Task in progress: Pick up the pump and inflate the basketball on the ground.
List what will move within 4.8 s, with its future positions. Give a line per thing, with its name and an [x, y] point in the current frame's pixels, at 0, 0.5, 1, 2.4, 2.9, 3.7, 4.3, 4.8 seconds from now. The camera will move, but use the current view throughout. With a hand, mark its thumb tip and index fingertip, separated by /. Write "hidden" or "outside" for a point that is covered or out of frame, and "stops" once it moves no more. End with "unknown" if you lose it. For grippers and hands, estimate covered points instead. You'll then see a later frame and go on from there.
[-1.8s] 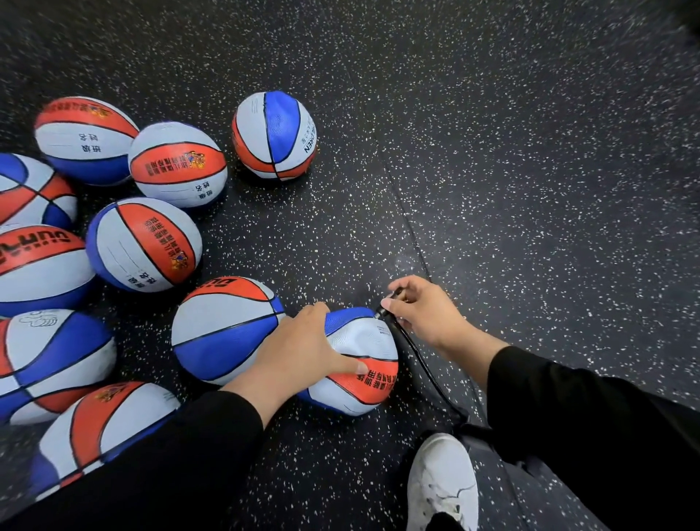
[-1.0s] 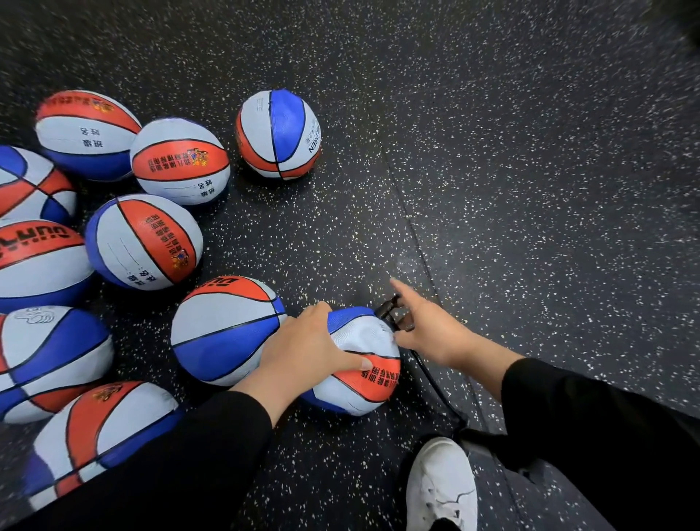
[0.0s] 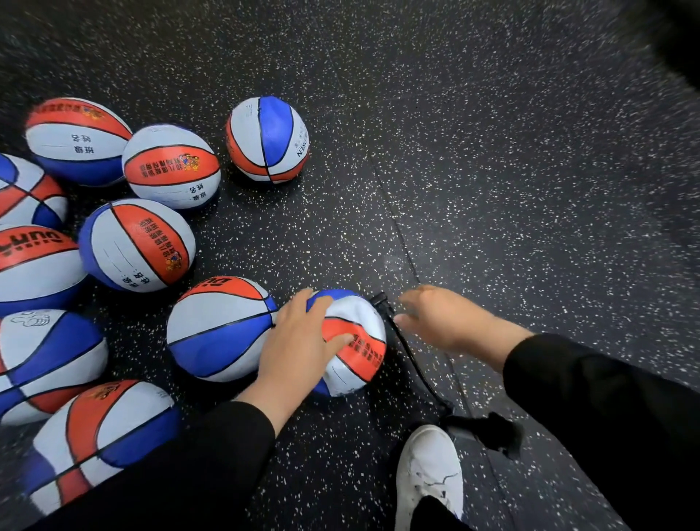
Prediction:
red, white and blue basketball: [339, 343] [345, 350] [344, 352] [342, 346] [343, 342] [341, 343] [355, 338] [359, 344]
black hand pump with hose: [479, 429] [475, 441] [489, 430] [482, 424] [470, 426] [486, 420] [460, 417] [467, 424]
left hand: [353, 335]/[328, 293] [354, 390]/[332, 308] [346, 392]/[323, 312] [362, 373]/[327, 296] [363, 370]/[329, 293] [360, 374]/[332, 294] [380, 356]/[348, 283] [384, 365]/[349, 288]
right hand: [397, 316]/[405, 311] [458, 441]/[477, 442] [484, 357]/[524, 387] [463, 347]/[511, 386] [449, 366]/[489, 398] [479, 352]/[519, 393] [449, 381]/[476, 415] [456, 370]/[467, 394]

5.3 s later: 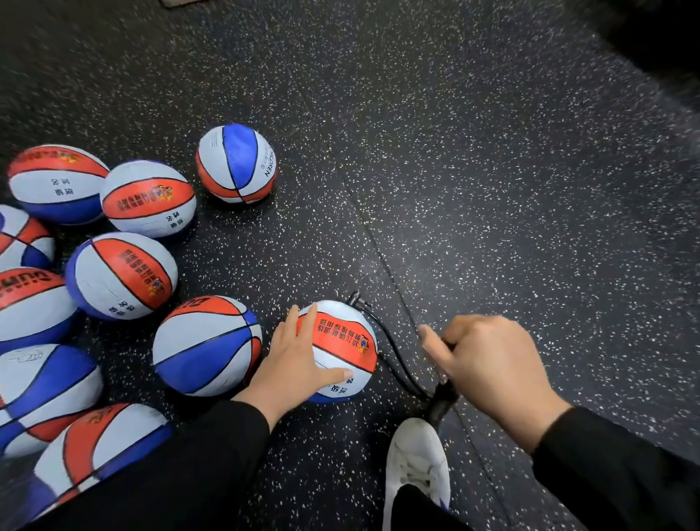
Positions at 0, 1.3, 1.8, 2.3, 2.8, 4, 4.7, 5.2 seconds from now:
black hand pump with hose: [442, 399] [447, 402] [439, 413] [416, 403] [427, 408] [444, 403] [438, 413] [444, 392]
right hand: [426, 326]/[469, 359] [439, 321]/[470, 354] [439, 354]/[460, 390] [409, 378]/[428, 404] [422, 380]/[439, 409] [445, 336]/[470, 372] [439, 352]/[454, 390] [444, 313]/[477, 349]

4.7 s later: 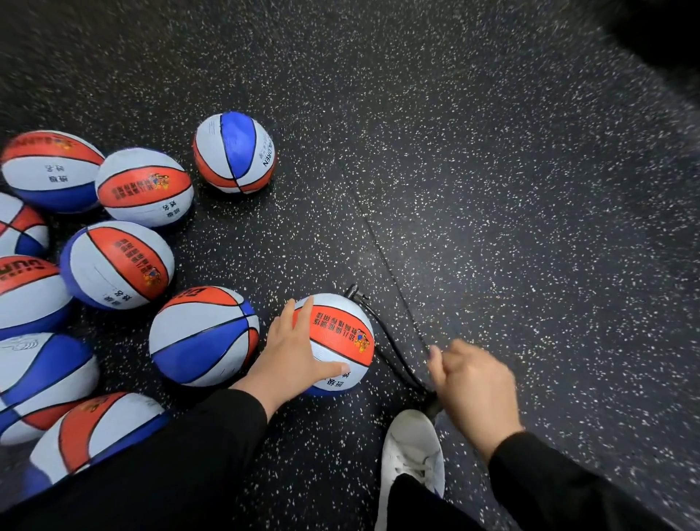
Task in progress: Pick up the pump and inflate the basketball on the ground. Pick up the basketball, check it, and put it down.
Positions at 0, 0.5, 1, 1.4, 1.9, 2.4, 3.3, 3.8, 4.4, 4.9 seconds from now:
red, white and blue basketball: [327, 344] [324, 345] [325, 342] [322, 344] [322, 353] [323, 358] [317, 361] [318, 361] outside hidden
black hand pump with hose: [434, 404] [441, 384] [416, 395] [445, 398] [441, 402] [439, 408] [306, 387] stops
left hand: [350, 367]/[308, 293] [348, 368]/[307, 293] [348, 366]/[308, 292] [333, 335]/[306, 295] [331, 346]/[306, 302] [335, 357]/[312, 307] [334, 333]/[311, 303] [259, 344]/[294, 354] unknown
right hand: [436, 345]/[451, 382] [442, 306]/[475, 341] [406, 357]/[428, 386] [368, 291]/[390, 310] [344, 284]/[361, 314] [353, 302]/[360, 318] [347, 317]/[342, 322] [348, 319]/[349, 324] outside/[29, 95] unknown

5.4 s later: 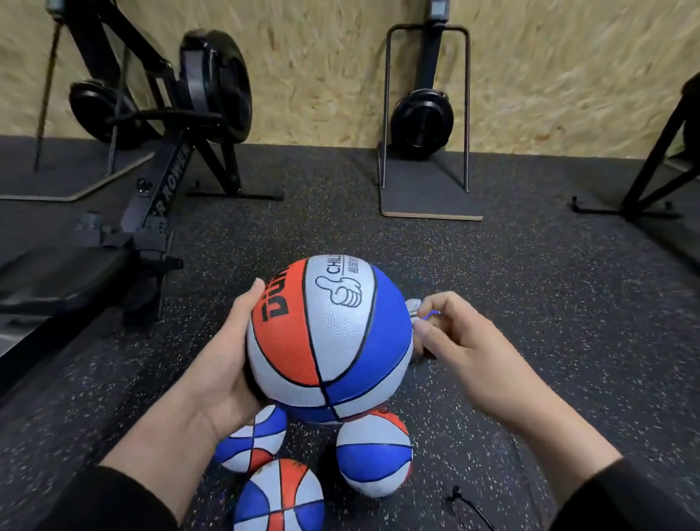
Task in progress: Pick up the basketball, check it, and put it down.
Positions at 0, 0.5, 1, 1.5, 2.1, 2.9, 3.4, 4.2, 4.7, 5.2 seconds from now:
red, white and blue basketball: [330, 339] [350, 331] [346, 347] [362, 361] [359, 352] [366, 356] [368, 366] [356, 373] [383, 359] [413, 353]
left hand: [272, 283]/[322, 302] [318, 305]/[316, 272] [281, 280]/[346, 312] [315, 299]/[350, 317] [321, 302]/[331, 312] [337, 320]/[341, 307] [327, 320]/[345, 319] [322, 319]/[339, 329] [356, 321]/[354, 318] [406, 320]/[386, 325]
right hand: [416, 321]/[418, 326] [437, 310]/[451, 357] [435, 337]/[442, 356] [438, 321]/[452, 353] [444, 332]/[450, 351] [447, 328]/[462, 361] [438, 330]/[466, 365] [434, 333]/[441, 366] [455, 319]/[428, 330] [459, 325]/[447, 341]

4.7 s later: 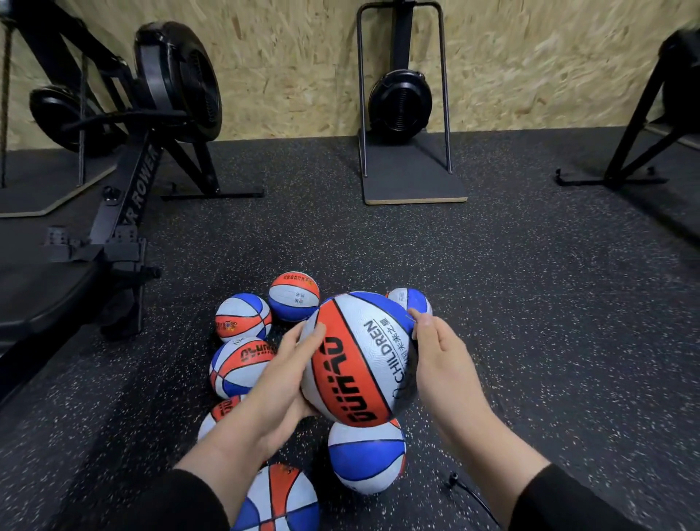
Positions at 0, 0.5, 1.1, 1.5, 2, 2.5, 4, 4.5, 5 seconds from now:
red, white and blue basketball: [359, 358] [397, 346] [398, 379] stops
black hand pump with hose: [478, 501] [478, 501] [478, 501] [478, 501] [478, 501] outside outside outside outside
left hand: [322, 324]/[324, 319] [385, 313]/[368, 319] [406, 365]/[387, 346] [432, 366]/[431, 348] [435, 404]/[433, 421] [430, 453]/[436, 465] [455, 474]/[462, 487] [453, 472]/[460, 473] [470, 472]/[476, 479]
right hand: [426, 312]/[401, 325] [440, 314]/[429, 331] [428, 351]/[423, 366] [432, 357]/[438, 371] [455, 396]/[455, 419] [461, 473]/[463, 495] [472, 484]/[469, 461] [469, 479]/[478, 486] [504, 507]/[506, 494]

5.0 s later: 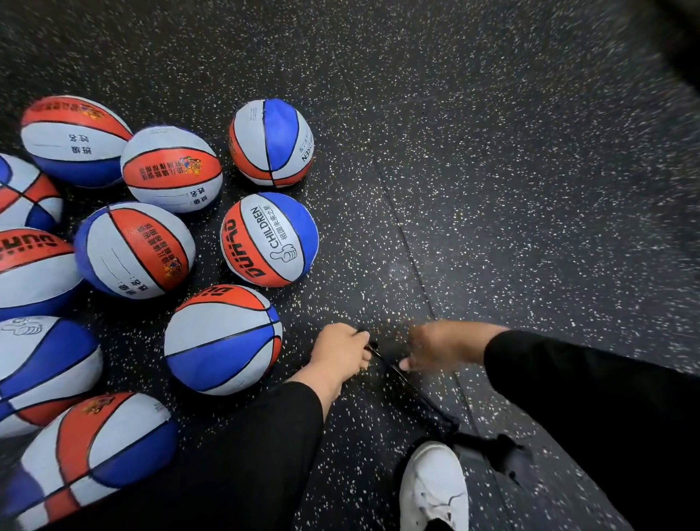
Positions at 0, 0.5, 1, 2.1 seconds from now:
black hand pump with hose: [485, 447] [502, 476] [481, 484] [389, 247]
left hand: [361, 335]/[367, 343] [408, 359]/[400, 348] [405, 402]/[403, 390] [351, 308]/[345, 301]
right hand: [398, 365]/[405, 344] [475, 447]/[490, 410] [485, 445]/[485, 432] [394, 303]/[393, 281]

